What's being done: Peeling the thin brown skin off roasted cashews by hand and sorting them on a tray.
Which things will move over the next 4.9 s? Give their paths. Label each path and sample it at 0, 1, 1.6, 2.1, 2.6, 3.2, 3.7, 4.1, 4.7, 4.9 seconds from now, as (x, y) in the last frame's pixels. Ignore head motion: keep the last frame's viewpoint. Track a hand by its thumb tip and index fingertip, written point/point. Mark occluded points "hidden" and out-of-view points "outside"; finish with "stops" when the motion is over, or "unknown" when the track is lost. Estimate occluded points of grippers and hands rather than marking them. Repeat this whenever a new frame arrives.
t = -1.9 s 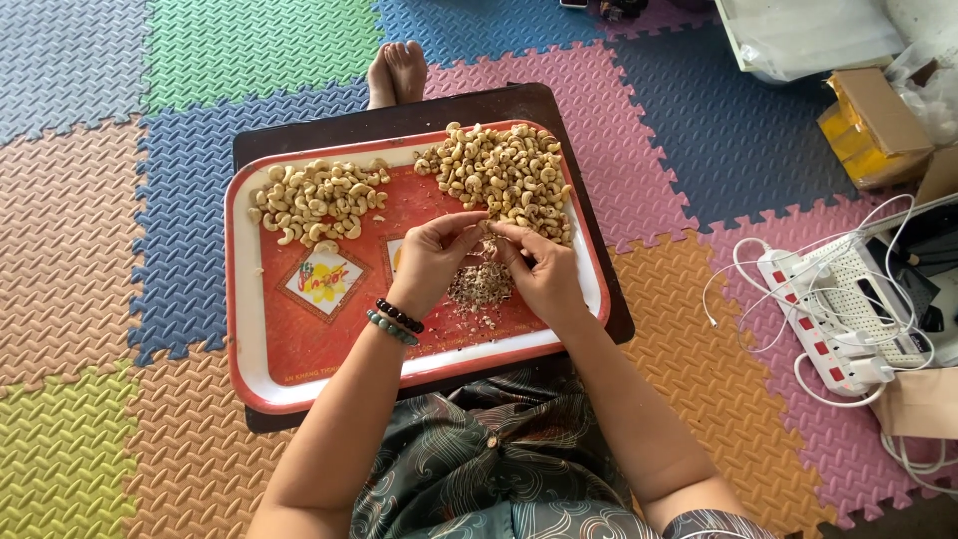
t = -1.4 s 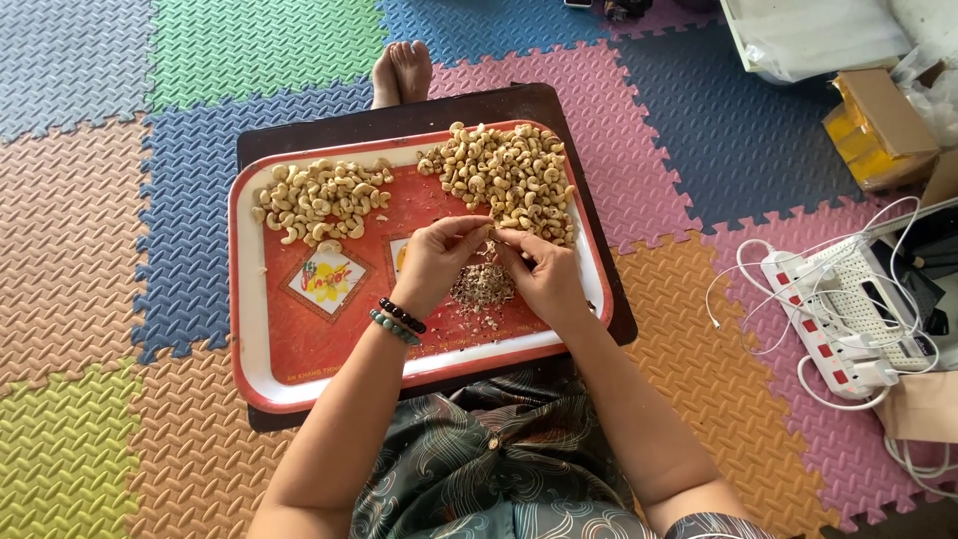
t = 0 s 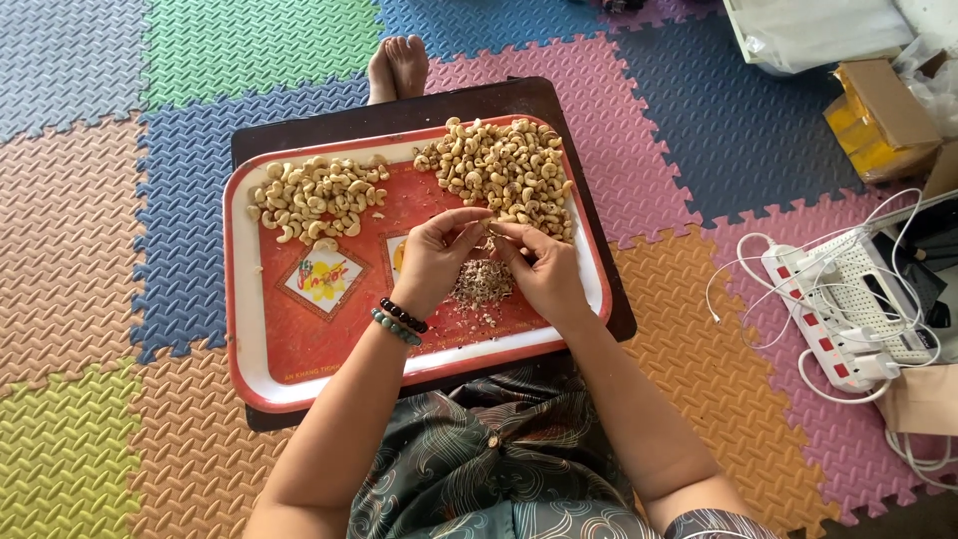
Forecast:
small black-handled peeling knife: (527, 252) (527, 252) (587, 288) (531, 251) (530, 251) (530, 252) (531, 250) (530, 250) (588, 295) (588, 295)
right hand: (491, 239)/(486, 226) (494, 241)/(489, 220) (501, 237)/(490, 223) (501, 232)/(491, 217) (500, 234)/(490, 217) (500, 235)/(494, 214) (503, 232)/(500, 211) (500, 234)/(495, 210) stops

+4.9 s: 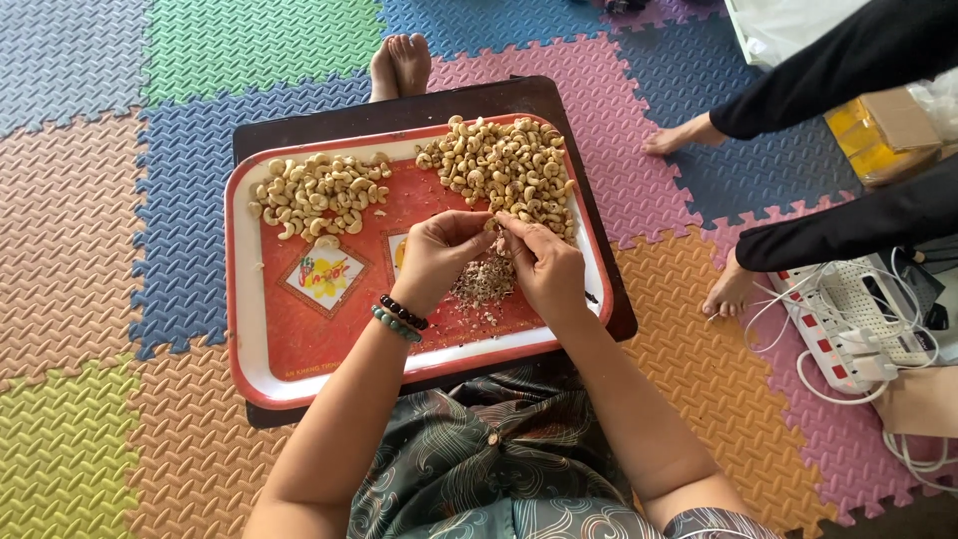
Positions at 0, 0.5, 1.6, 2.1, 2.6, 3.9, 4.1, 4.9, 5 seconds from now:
small black-handled peeling knife: (588, 295) (531, 251) (532, 252) (530, 253) (591, 300) (532, 254) stops

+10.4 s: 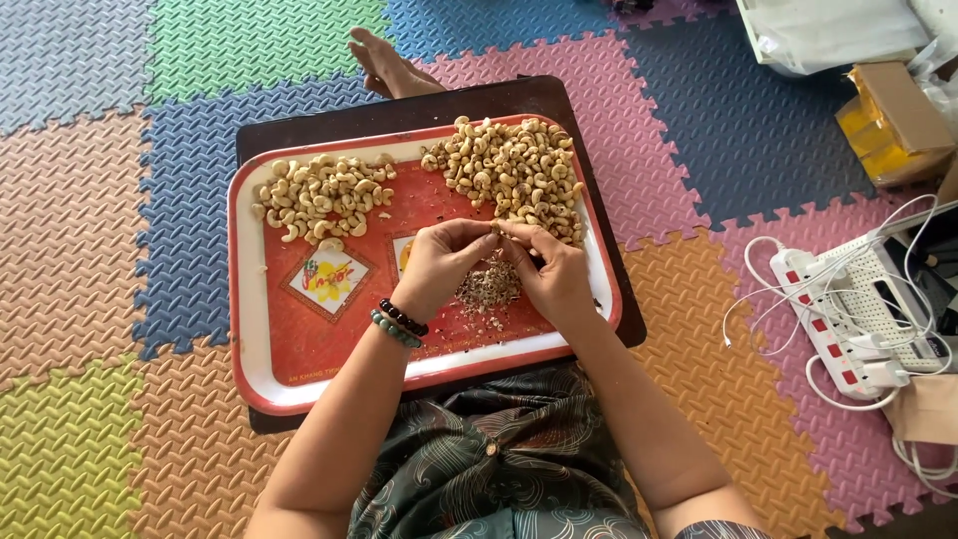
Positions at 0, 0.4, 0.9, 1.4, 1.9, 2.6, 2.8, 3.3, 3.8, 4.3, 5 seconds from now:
small black-handled peeling knife: (536, 258) (598, 289) (595, 299) (536, 259) (536, 260) (534, 260) (595, 300) (550, 250) (543, 236) (544, 237) (538, 255)
roasted cashew: (497, 229) (494, 230) (495, 224) (494, 224) (495, 229) (495, 228) (496, 227) (478, 217) hidden hidden hidden
left hand: (497, 237)/(494, 228) (490, 238)/(487, 231) (488, 234)/(486, 216) (491, 232)/(488, 214) (492, 235)/(489, 223) (489, 233)/(489, 216) (489, 231)/(492, 218) (460, 218)/(482, 203) (484, 225)/(484, 236) (499, 250)/(507, 236) (491, 233)/(489, 217)
right hand: (502, 240)/(494, 220) (502, 245)/(494, 227) (512, 237)/(503, 214) (503, 242)/(498, 221) (510, 241)/(502, 223) (499, 241)/(493, 221) (506, 238)/(499, 223) (525, 230)/(520, 210) (531, 233)/(546, 186) (528, 236)/(546, 185) (510, 245)/(508, 220)

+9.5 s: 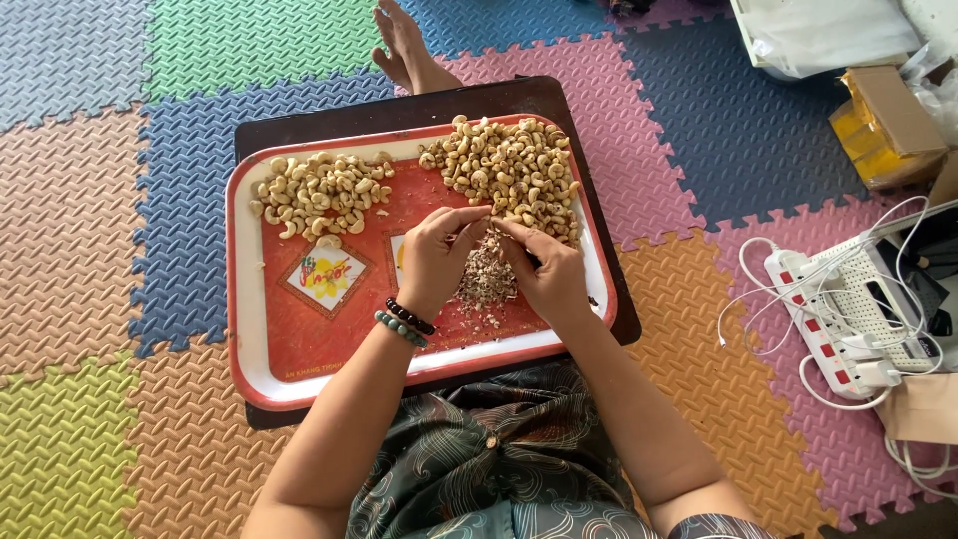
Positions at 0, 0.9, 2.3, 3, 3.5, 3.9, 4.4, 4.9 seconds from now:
small black-handled peeling knife: (531, 256) (531, 255) (593, 290) (528, 251) stops
left hand: (482, 220)/(486, 208) (484, 226)/(487, 218) (489, 235)/(493, 219) (474, 222)/(480, 213) (482, 229)/(484, 203) (479, 227)/(484, 210) (480, 229)/(485, 211) (489, 239)/(488, 211)

